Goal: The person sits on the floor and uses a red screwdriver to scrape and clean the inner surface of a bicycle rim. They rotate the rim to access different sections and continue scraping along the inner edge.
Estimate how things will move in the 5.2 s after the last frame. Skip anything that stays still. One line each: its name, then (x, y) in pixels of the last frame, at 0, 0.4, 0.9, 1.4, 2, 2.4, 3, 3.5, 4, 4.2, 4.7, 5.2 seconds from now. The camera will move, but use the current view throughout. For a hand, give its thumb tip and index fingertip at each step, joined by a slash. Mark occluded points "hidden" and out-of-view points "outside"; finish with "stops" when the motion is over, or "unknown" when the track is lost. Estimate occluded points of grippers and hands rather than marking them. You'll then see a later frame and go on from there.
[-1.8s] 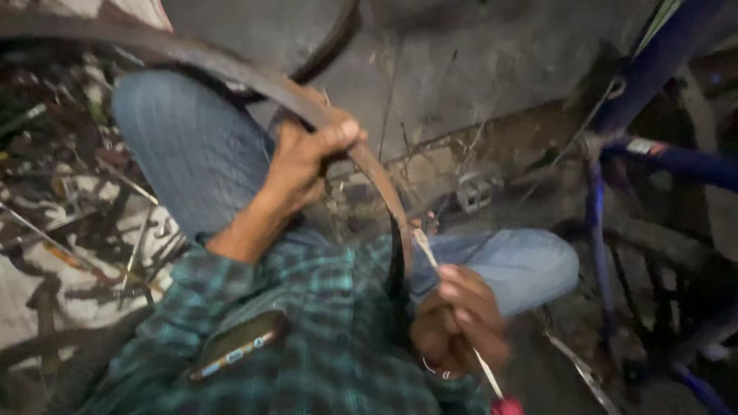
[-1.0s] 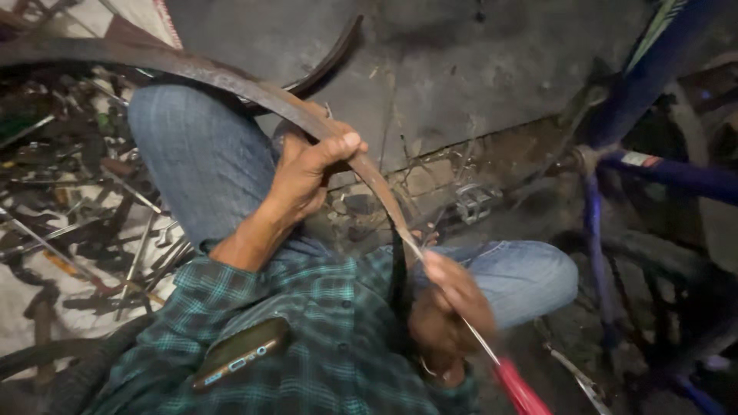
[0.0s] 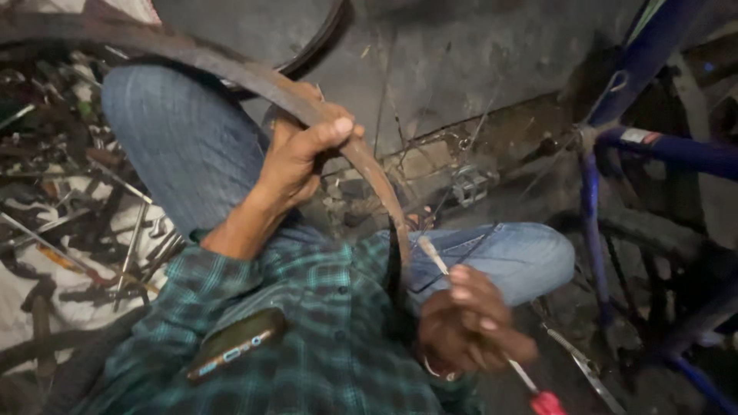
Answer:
red-handled screwdriver: (521, 373) (487, 316) (490, 332) (475, 325) (483, 330) (566, 338) (415, 186) (547, 230) (493, 190) (496, 129) (499, 160) (498, 158)
rusty curved bicycle mudguard with wire stay: (277, 89) (282, 104) (280, 102) (274, 99) (268, 99) (271, 104) (272, 105) (268, 99) (266, 96) (266, 85) (269, 105) (277, 100)
left hand: (343, 132)/(330, 118) (347, 134)/(333, 118) (344, 134)/(331, 121) (346, 135)/(344, 126) (346, 141)/(327, 114) (341, 148)/(322, 111) (342, 151)/(321, 107) (342, 133)/(324, 130) (346, 131)/(330, 119) (351, 139)/(337, 115) (341, 148)/(329, 113) (344, 146)/(328, 110)
right hand: (449, 311)/(465, 310) (435, 264)/(451, 264) (448, 268)/(461, 271) (436, 277)/(445, 262) (429, 289)/(428, 260) (478, 266)/(493, 254) (386, 240)/(406, 216) (466, 232)/(488, 207) (427, 190)/(441, 194) (430, 173)/(447, 170) (446, 188)/(461, 185) (445, 174)/(457, 171)

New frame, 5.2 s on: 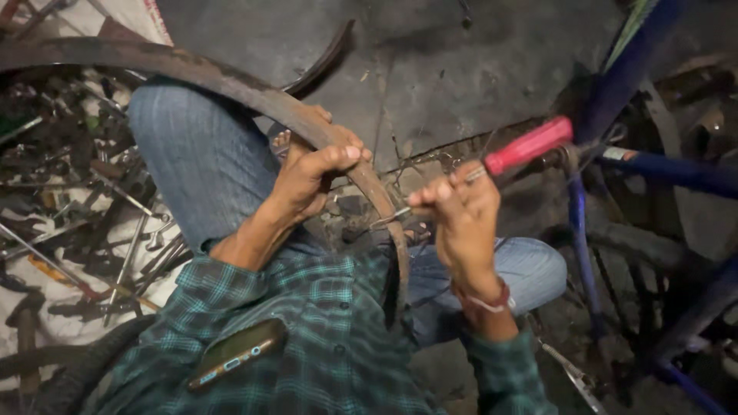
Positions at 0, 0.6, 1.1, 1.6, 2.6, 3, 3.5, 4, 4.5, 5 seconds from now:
red-handled screwdriver: (494, 165) (486, 173) (481, 132) (490, 131) (471, 267) (469, 242) (461, 239) (471, 237) (462, 230) (464, 225)
rusty curved bicycle mudguard with wire stay: (283, 108) (284, 104) (287, 102) (294, 111) (289, 79) (308, 44) (343, 39) (394, 31) stops
left hand: (347, 153)/(331, 119) (354, 150)/(353, 136) (367, 151)/(363, 138) (361, 151)/(347, 123) (348, 149)/(348, 72) (361, 143)/(362, 42) (358, 120)/(381, 37) (384, 270)/(416, 101) (371, 193)/(401, 83) (384, 226)/(409, 97)
right hand: (443, 180)/(455, 177) (431, 209)/(441, 207) (420, 166)/(431, 166) (436, 171)/(450, 168) (456, 274)/(438, 282) (466, 262)/(429, 257) (455, 251)/(422, 247) (437, 249)/(426, 260) (430, 255)/(414, 260) (439, 257)/(416, 261)

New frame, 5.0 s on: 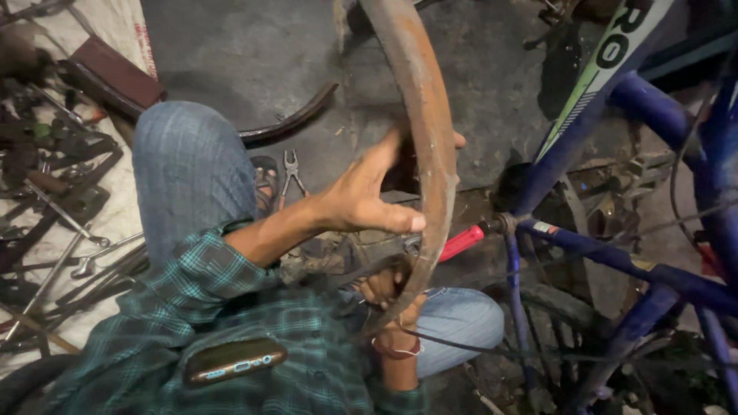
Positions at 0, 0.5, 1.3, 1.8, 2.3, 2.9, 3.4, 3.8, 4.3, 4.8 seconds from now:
red-handled screwdriver: (446, 251) (438, 254) (421, 255) (493, 294) (531, 252) (525, 278) (543, 291) (479, 241) (541, 287) (547, 289)
rusty curved bicycle mudguard with wire stay: (421, 86) (414, 93) (376, 100) (340, 89) (353, 97) (372, 103) (372, 105) (370, 101) stops
left hand: (417, 226)/(442, 132) (416, 236)/(452, 134) (380, 117)/(415, 97) (371, 97)/(377, 99) (384, 124)/(358, 97) (391, 124)/(393, 124) (394, 123)/(386, 100) (395, 127)/(388, 110) stops
right hand: (423, 279)/(401, 282) (412, 269)/(402, 284) (410, 262)/(395, 252) (455, 287)/(475, 277) (473, 251)/(497, 222) (463, 248)/(473, 248) (468, 247)/(472, 241) (442, 231)/(444, 230) (460, 240)/(463, 237) (467, 242)/(473, 235)

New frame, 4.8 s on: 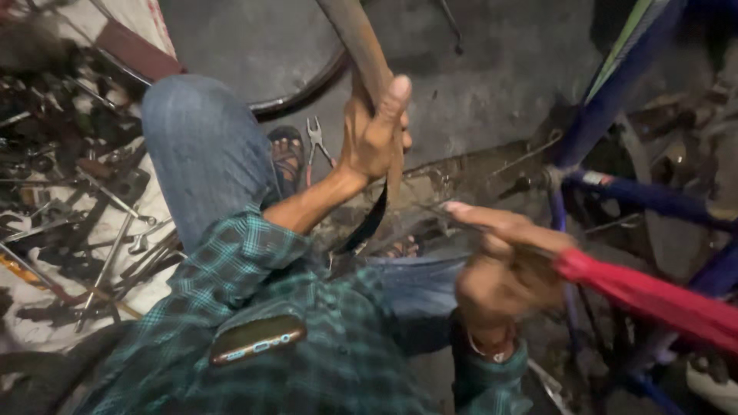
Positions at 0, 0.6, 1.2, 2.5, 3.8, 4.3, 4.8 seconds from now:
red-handled screwdriver: (573, 265) (555, 264) (596, 277) (563, 230) (558, 207) (555, 201) (585, 223)
left hand: (396, 86)/(390, 77) (402, 91)/(401, 112) (400, 91)/(383, 67) (411, 90)/(403, 118) (401, 90)/(395, 89) (401, 92)/(396, 97) (403, 99)/(399, 103)
right hand: (479, 215)/(486, 206) (474, 227)/(476, 216) (504, 239)/(504, 242) (477, 214)/(469, 211) (471, 191)/(460, 187) (477, 195)/(464, 190) (488, 197)/(471, 190)

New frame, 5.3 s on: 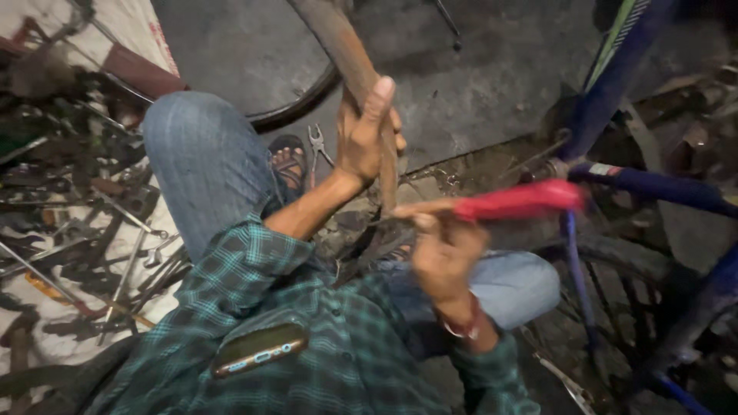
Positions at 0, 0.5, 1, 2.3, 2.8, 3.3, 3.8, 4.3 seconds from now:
red-handled screwdriver: (479, 207) (462, 206) (518, 323) (434, 222) (435, 228) (434, 236) (428, 230) (428, 221)
rusty curved bicycle mudguard with wire stay: (352, 60) (347, 59) (322, 74) (390, 55) (386, 52) (348, 49) (363, 27) (356, 49)
left hand: (380, 79)/(381, 79) (383, 78)/(384, 92) (284, 29)/(332, 8) (407, 220)/(416, 79) (409, 185)/(413, 78) (324, 97)/(399, 72) (400, 209)/(413, 77) (403, 244)/(436, 144)
right hand: (428, 206)/(414, 208) (431, 212)/(426, 210) (502, 272)/(506, 254) (436, 218)/(406, 202) (437, 216)/(408, 215) (430, 228)/(411, 213) (424, 228)/(400, 235) (429, 218)/(404, 206)

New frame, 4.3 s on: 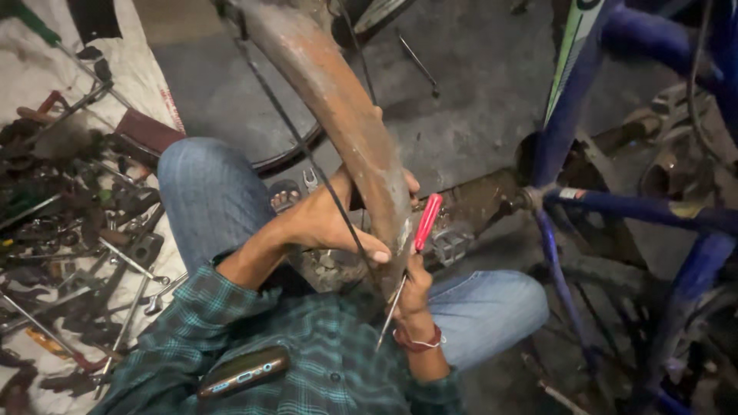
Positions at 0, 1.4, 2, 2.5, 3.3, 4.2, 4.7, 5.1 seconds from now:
red-handled screwdriver: (416, 250) (426, 261) (447, 275) (426, 297) (455, 306) (533, 253) (467, 276) (463, 289)
rusty curved bicycle mudguard with wire stay: (337, 101) (301, 106) (276, 121) (253, 139) (229, 150) (256, 150) (286, 175) (282, 181)
left hand: (383, 262)/(406, 173) (342, 226)/(364, 114) (146, 131)/(125, 93) (286, 184)/(231, 116) (229, 123)/(198, 90) (253, 116)/(194, 64) (290, 133)/(272, 103) (284, 145)/(272, 142)
right hand: (417, 247)/(393, 237) (422, 263)/(410, 245) (420, 263)/(422, 284) (408, 265)/(408, 265) (433, 272)/(435, 268) (481, 252)/(480, 256) (426, 286)/(451, 249) (442, 279)/(461, 264)

